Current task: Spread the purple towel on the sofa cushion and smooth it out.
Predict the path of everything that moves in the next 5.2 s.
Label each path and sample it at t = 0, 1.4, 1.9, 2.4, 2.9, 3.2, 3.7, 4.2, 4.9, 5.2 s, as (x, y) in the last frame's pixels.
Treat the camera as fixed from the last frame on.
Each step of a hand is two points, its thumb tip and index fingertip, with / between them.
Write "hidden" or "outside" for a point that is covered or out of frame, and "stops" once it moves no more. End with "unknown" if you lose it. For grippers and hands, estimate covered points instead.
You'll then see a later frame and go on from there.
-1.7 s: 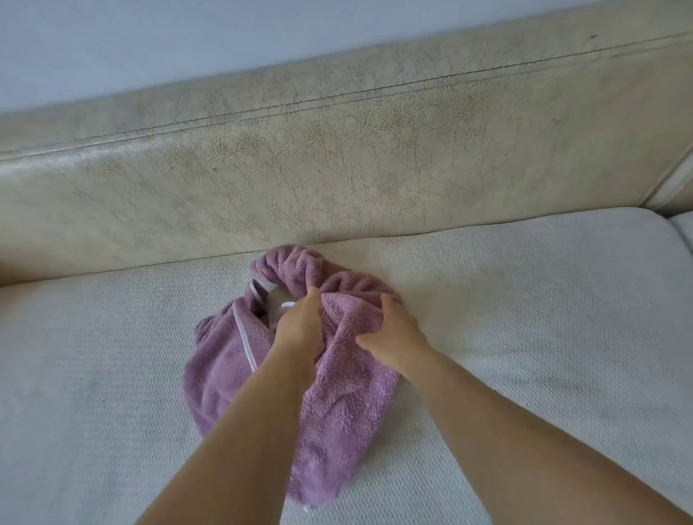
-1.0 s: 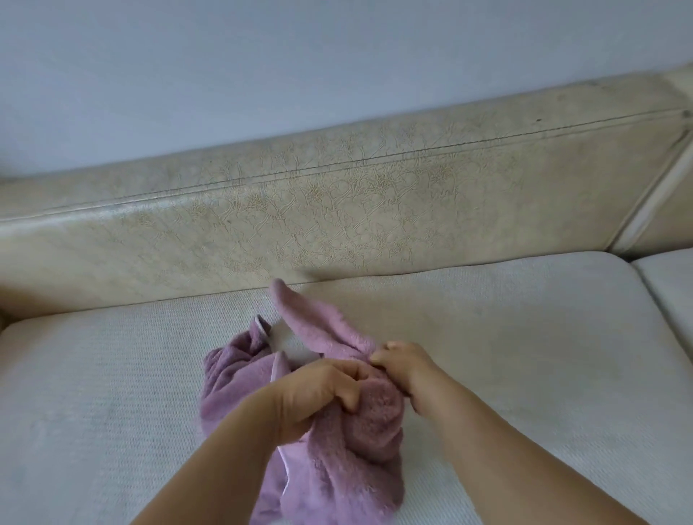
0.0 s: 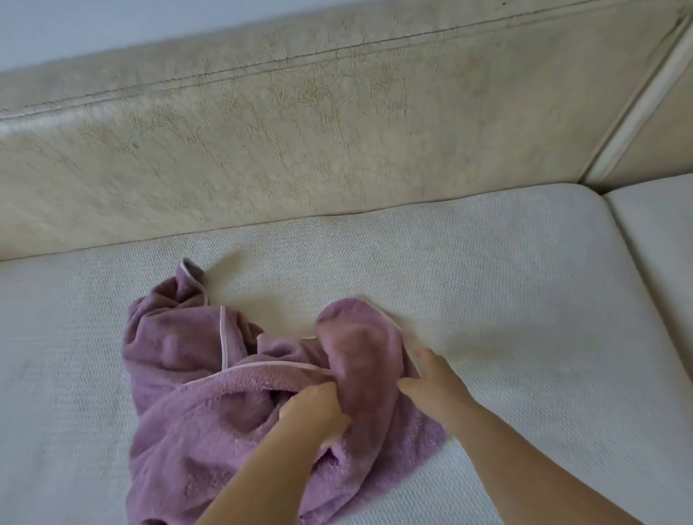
purple towel: (260, 417) (618, 390) (631, 352) (509, 348) (469, 349) (479, 357) (455, 357) (473, 366) (579, 322) (566, 315)
left hand: (344, 409)/(335, 385) (586, 61)/(588, 33) outside/(671, 183) (513, 303)/(491, 280) (457, 277)/(438, 255) (480, 283)/(460, 259) (469, 259)/(441, 253) (475, 269)/(421, 264) (572, 151)/(571, 146) (585, 247)/(565, 223)
right hand: (398, 379)/(409, 350) outside outside (659, 338)/(655, 312) (620, 411)/(609, 417) (565, 279)/(560, 254) (564, 347)/(554, 341) (551, 365)/(537, 354) (636, 282)/(614, 283) (660, 323)/(678, 326)

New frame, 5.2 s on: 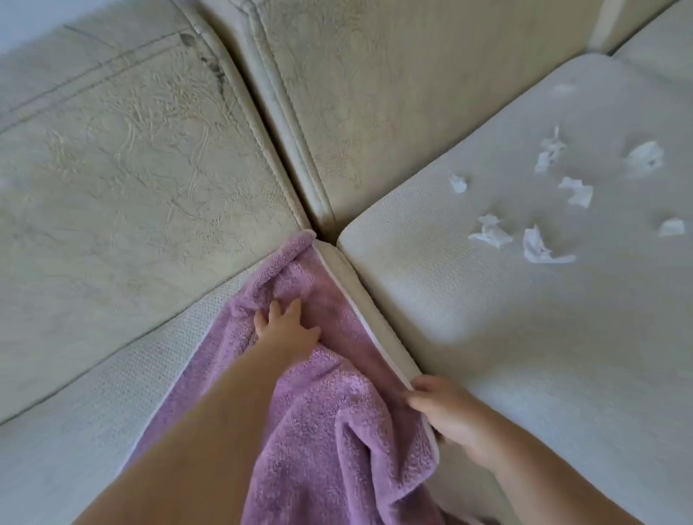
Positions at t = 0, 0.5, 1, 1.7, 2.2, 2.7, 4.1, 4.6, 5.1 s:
purple towel: (298, 449) (297, 441) (270, 424) (274, 405) (243, 428) (181, 494) outside outside outside
left hand: (314, 325)/(294, 297) (219, 331)/(213, 316) (184, 308)/(164, 281) (244, 354)/(220, 313) (190, 358)/(182, 334) (63, 394)/outside outside outside outside
right hand: (403, 399)/(411, 406) (387, 346)/(395, 321) (391, 321)/(393, 318) (311, 249)/(323, 242) (292, 355)/(290, 305) (351, 460)/(361, 382) outside outside outside

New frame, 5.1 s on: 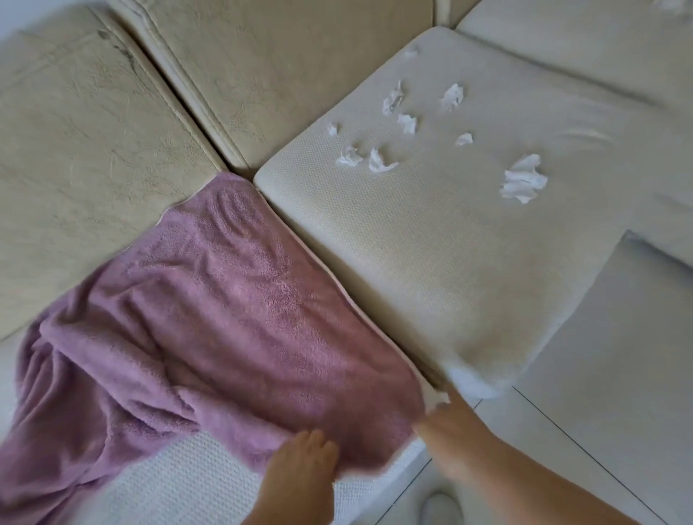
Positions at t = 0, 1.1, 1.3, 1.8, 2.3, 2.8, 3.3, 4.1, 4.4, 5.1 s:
purple towel: (168, 363) (91, 412) (59, 415) (15, 452) (65, 438) (24, 463) (48, 486) (53, 464) (35, 477) outside
left hand: (330, 498)/(333, 471) (125, 481)/(132, 459) (84, 487)/(61, 446) (24, 470)/(24, 485) outside/(123, 472) (51, 508)/(44, 524) (62, 508)/outside (61, 481)/(33, 488) outside outside
right hand: (434, 426)/(419, 430) (177, 474)/(162, 451) (187, 443)/(169, 392) (140, 433)/(135, 448) (171, 491)/(158, 452) (111, 452)/(131, 456) (111, 459)/(126, 447) (54, 434)/(95, 405) (63, 370)/(58, 385) outside

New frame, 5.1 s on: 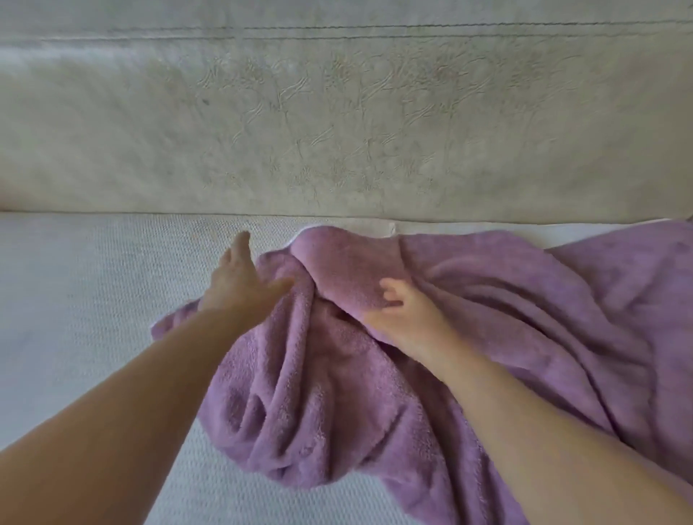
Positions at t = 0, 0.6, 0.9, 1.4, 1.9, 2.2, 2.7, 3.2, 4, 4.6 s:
purple towel: (455, 357) (399, 360) (387, 357) (374, 371) (432, 369) (465, 404) (409, 412) (7, 406) (99, 366) (166, 347)
left hand: (294, 275)/(248, 229) (296, 446)/(304, 447) (257, 351)/(247, 309) (262, 447)/(256, 447) (275, 471)/(297, 429) (362, 503)/(351, 475) (210, 425)/(193, 424) outside outside outside
right hand: (361, 313)/(376, 281) (262, 316)/(301, 299) (294, 338)/(296, 344) (236, 361)/(266, 335) (341, 390)/(313, 375) (322, 456)/(347, 453) (436, 275)/(420, 270) outside (30, 267)/(47, 252) (167, 264)/(187, 248)

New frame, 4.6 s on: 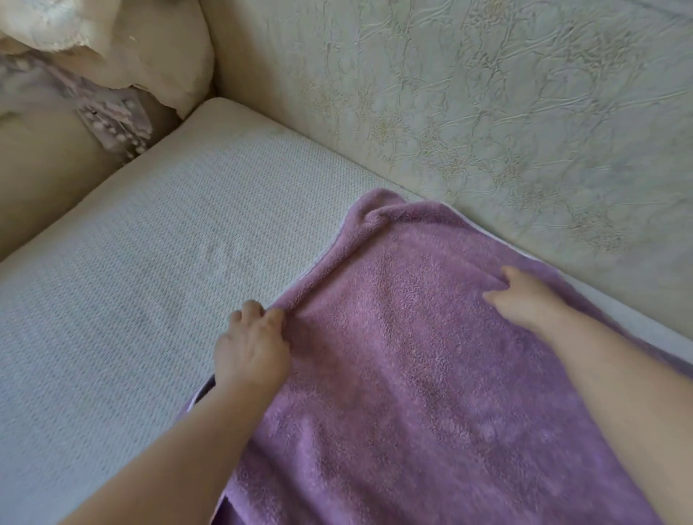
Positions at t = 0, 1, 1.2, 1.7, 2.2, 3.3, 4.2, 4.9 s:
purple towel: (476, 411) (399, 423) (367, 420) (323, 423) (376, 477) outside outside outside
left hand: (285, 331)/(279, 315) outside/(174, 514) outside outside outside outside outside/(94, 522) outside
right hand: (480, 294)/(495, 281) (207, 431)/(204, 395) (194, 438)/(181, 406) (142, 454)/(149, 402) outside outside outside outside

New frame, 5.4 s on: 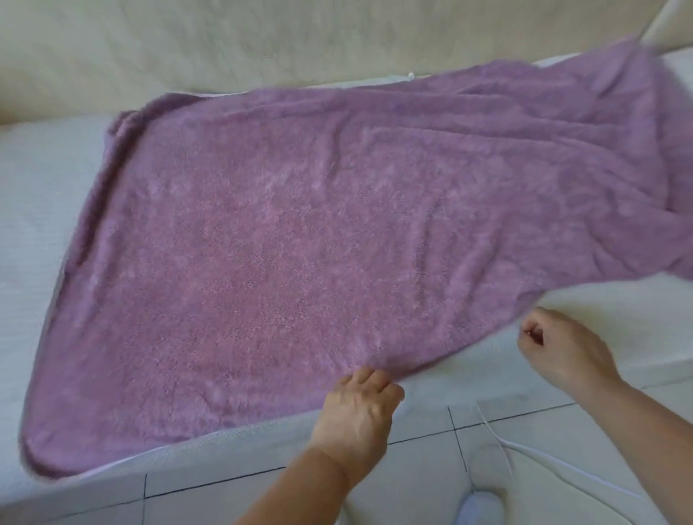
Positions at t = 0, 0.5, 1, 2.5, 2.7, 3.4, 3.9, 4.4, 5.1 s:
purple towel: (363, 227) (450, 208) (481, 205) (602, 163) (625, 159) outside (686, 181) (613, 186) (570, 146)
left hand: (377, 435)/(394, 421) (487, 333)/(477, 288) (512, 345)/(517, 350) (677, 277)/(652, 245) (691, 275)/outside outside outside outside (620, 198)/(610, 170)
right hand: (522, 338)/(525, 339) (581, 316)/(569, 287) (560, 285)/(542, 252) outside outside outside outside outside outside

